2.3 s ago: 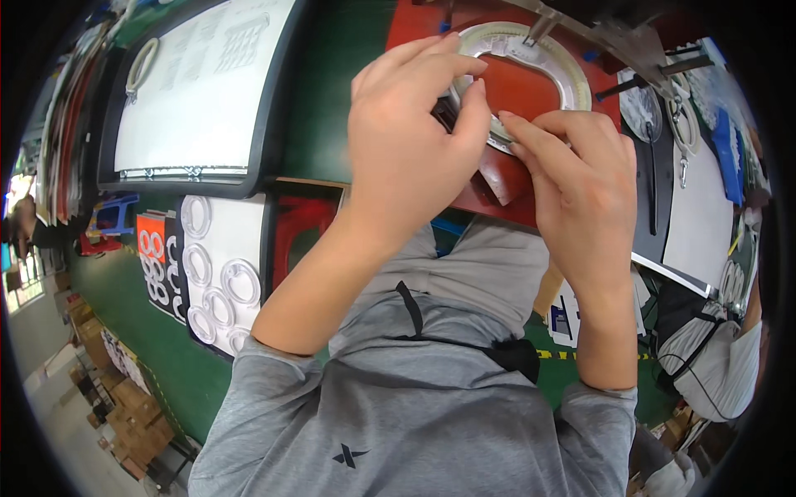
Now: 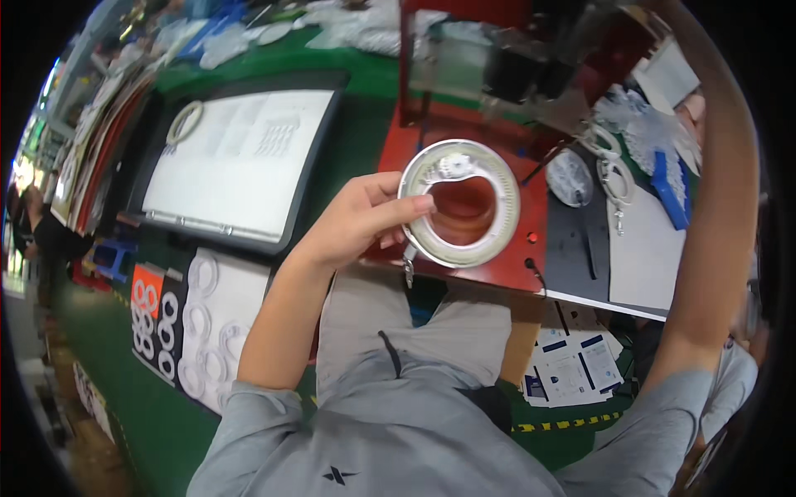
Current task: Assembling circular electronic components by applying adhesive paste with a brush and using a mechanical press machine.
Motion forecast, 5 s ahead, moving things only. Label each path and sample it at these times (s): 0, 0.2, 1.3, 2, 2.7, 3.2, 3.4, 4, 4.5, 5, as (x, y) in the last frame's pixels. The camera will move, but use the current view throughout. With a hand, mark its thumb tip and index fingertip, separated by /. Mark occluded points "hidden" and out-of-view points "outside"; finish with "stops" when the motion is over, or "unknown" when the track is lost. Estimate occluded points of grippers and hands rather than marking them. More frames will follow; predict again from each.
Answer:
white ring assembly with gear and metal clasp: (459, 204) (447, 236) (662, 263) (659, 273) stops
white plastic ring housing: (233, 342) (233, 342) (233, 342) (265, 333) (245, 321) (240, 322) (251, 306) (447, 185) (477, 185) (477, 185)
left hand: (425, 202)/(426, 209) (408, 238)/(422, 240) (225, 372)/(207, 374) (264, 331)/(254, 336) (267, 340)/(257, 337) (265, 336)/(251, 334) (266, 316)/(259, 316) (425, 234)/(446, 206) (345, 162)/(345, 143) (181, 129)/(169, 131)

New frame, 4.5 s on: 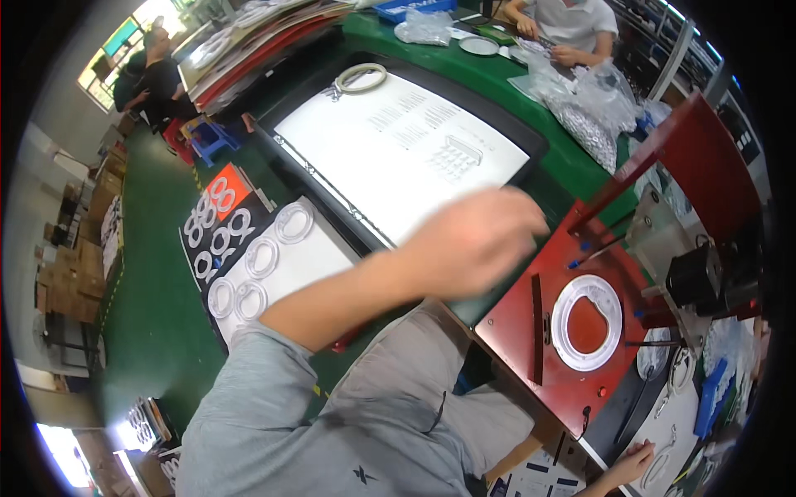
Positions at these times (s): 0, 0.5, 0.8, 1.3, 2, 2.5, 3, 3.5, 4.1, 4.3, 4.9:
translucent gear ring with grey strap: (361, 78) (361, 78) (366, 81) (371, 93) (173, 256) (470, 468) (506, 489) (525, 472) (553, 463) (556, 458) (572, 421)
large white printed cardboard sheet: (398, 149) (398, 149) (398, 149) (398, 153) (409, 44) (604, 398) outside (563, 496) stops
left hand: (524, 247)/(536, 232) (358, 81)/(344, 74) (356, 90)/(349, 89) (350, 93)/(354, 89) (229, 167)/(218, 121) (449, 345)/(480, 307) (487, 422)/(507, 424) (491, 408)/(514, 394) (491, 429)/(519, 417) (489, 426)/(517, 414) (511, 386)/(529, 384)
right hand: (650, 444)/(646, 441) (657, 483)/(656, 482) (499, 352)/(516, 327) (436, 254)/(432, 199) (616, 43)/(604, 21) outside outside (542, 482)/(544, 481) (545, 468)/(567, 449) (548, 460)/(576, 441) (598, 472)/(605, 426)

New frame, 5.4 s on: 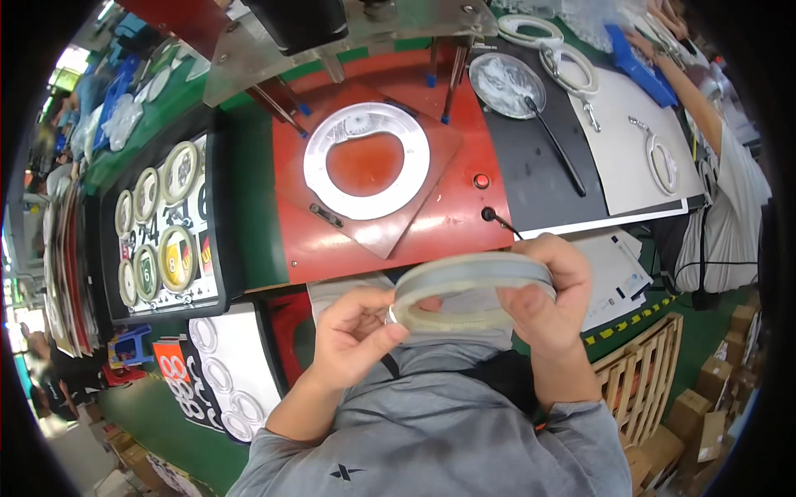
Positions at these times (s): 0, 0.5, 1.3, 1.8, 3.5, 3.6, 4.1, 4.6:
translucent gear ring with grey strap: (473, 292) (475, 278) (413, 261) (410, 291) (431, 350) (421, 351) (391, 338) (369, 272)
thin black brush: (557, 147) (557, 147) (531, 91) (554, 111) (513, 369) (503, 373) (561, 138) (549, 132)
left hand: (400, 331)/(405, 297) (412, 321)/(407, 279) (362, 291)/(361, 260) (352, 303)/(351, 272) (387, 370)/(408, 369) (381, 370)/(403, 372) (316, 340)/(318, 317) (300, 291)/(299, 257)
right hand: (515, 297)/(507, 282) (547, 270)/(518, 273) (543, 108)/(547, 105) (575, 132)/(568, 130) (581, 360)/(564, 340) (574, 354)/(555, 339) (574, 162)/(572, 150) (565, 164)/(567, 154)

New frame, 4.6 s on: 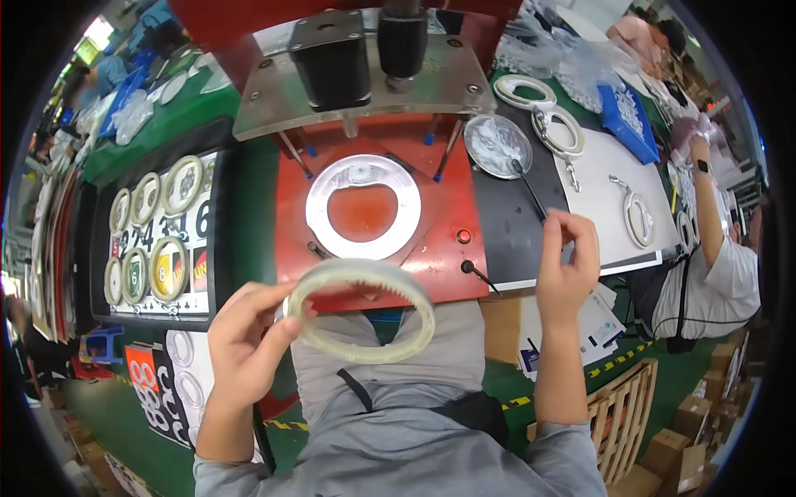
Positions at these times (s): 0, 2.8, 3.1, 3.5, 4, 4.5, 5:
translucent gear ring with grey strap: (361, 311) (363, 186) (362, 185) (349, 189) stops
thin black brush: (532, 196) (498, 211) stops
left hand: (294, 320)/(296, 289) (410, 221)/(378, 181) (407, 220)/(376, 182) (298, 237)/(289, 214) (283, 249)/(279, 231) (283, 248)/(276, 229) (354, 249)/(350, 237)

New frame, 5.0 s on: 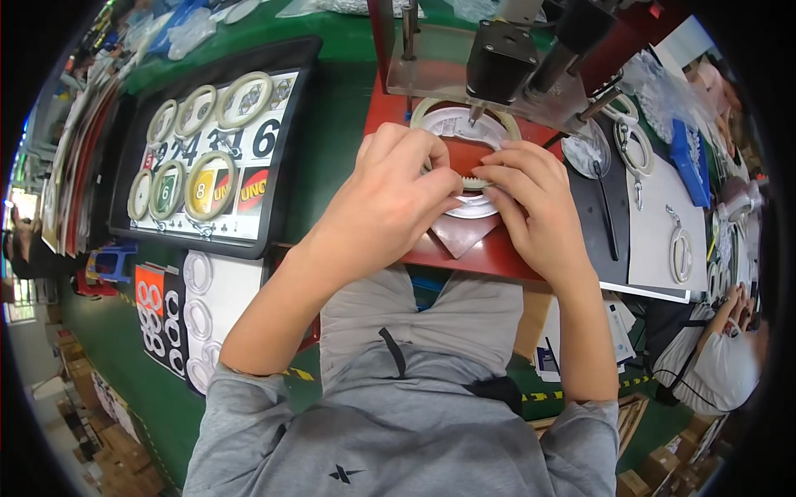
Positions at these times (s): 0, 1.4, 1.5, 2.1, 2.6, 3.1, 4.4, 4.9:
white plastic ring housing: (464, 159) (464, 159) (464, 159) (464, 159) (464, 159) (464, 159) (464, 161) (476, 270)
translucent gear ring with grey strap: (465, 140) (470, 142) (469, 145) (461, 157) (464, 157) (462, 161) (464, 160) (476, 282)
left hand: (449, 201)/(452, 187) (423, 222)/(438, 193) (422, 221)/(438, 194) (406, 195)/(410, 177) (429, 155)/(432, 135) (425, 148)/(436, 133) (429, 155)/(407, 140) (436, 321)/(438, 282)
right hand: (495, 194)/(486, 172) (489, 198)/(487, 180) (486, 201)/(484, 183) (467, 210)/(466, 192) (467, 213)/(464, 192) (478, 173)/(498, 130) unknown

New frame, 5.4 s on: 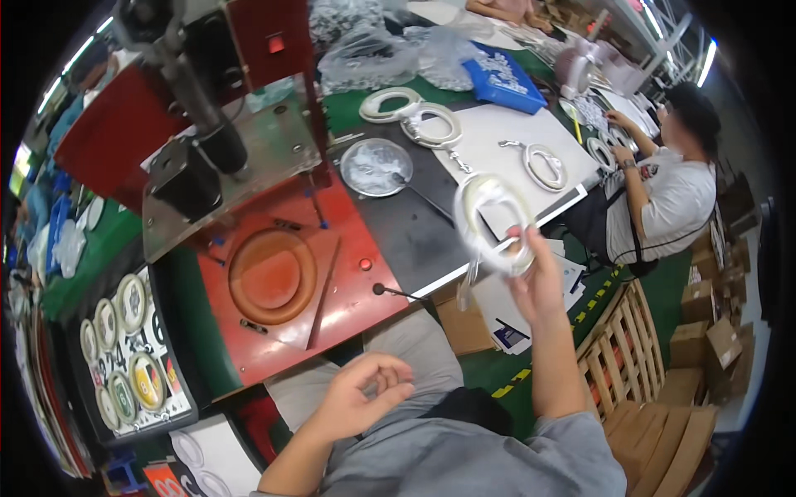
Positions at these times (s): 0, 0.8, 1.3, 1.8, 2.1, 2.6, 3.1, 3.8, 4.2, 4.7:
white plastic ring housing: (494, 224) (529, 194) (521, 198) (511, 203) stops
translucent gear ring with grey strap: (494, 224) (529, 194) (521, 198) (511, 203) stops
white plastic ring housing: outside outside outside (220, 478) (210, 371) (266, 277) stops
translucent gear ring with grey strap: (131, 302) (131, 302) (131, 302) (131, 302) (131, 302) (131, 302) (127, 304) (154, 306) (324, 380) (356, 365)
left hand: (404, 390)/(405, 373) (273, 405)/(275, 405) (258, 491)/outside (206, 471)/(221, 469) (260, 397)/(234, 355) (301, 321)/(299, 288) (125, 317)/(117, 328) (125, 328)/(116, 332) (292, 402)/(272, 375) (315, 397)/(306, 372)
right hand: (530, 231)/(507, 235) (545, 218)/(539, 229) (385, 375)/(384, 378) (353, 368)/(354, 371) (359, 355)/(356, 361) (341, 330)/(330, 319) (329, 397)/(302, 378) (342, 396)/(326, 378) (327, 393)/(333, 376) (349, 382)/(364, 349)

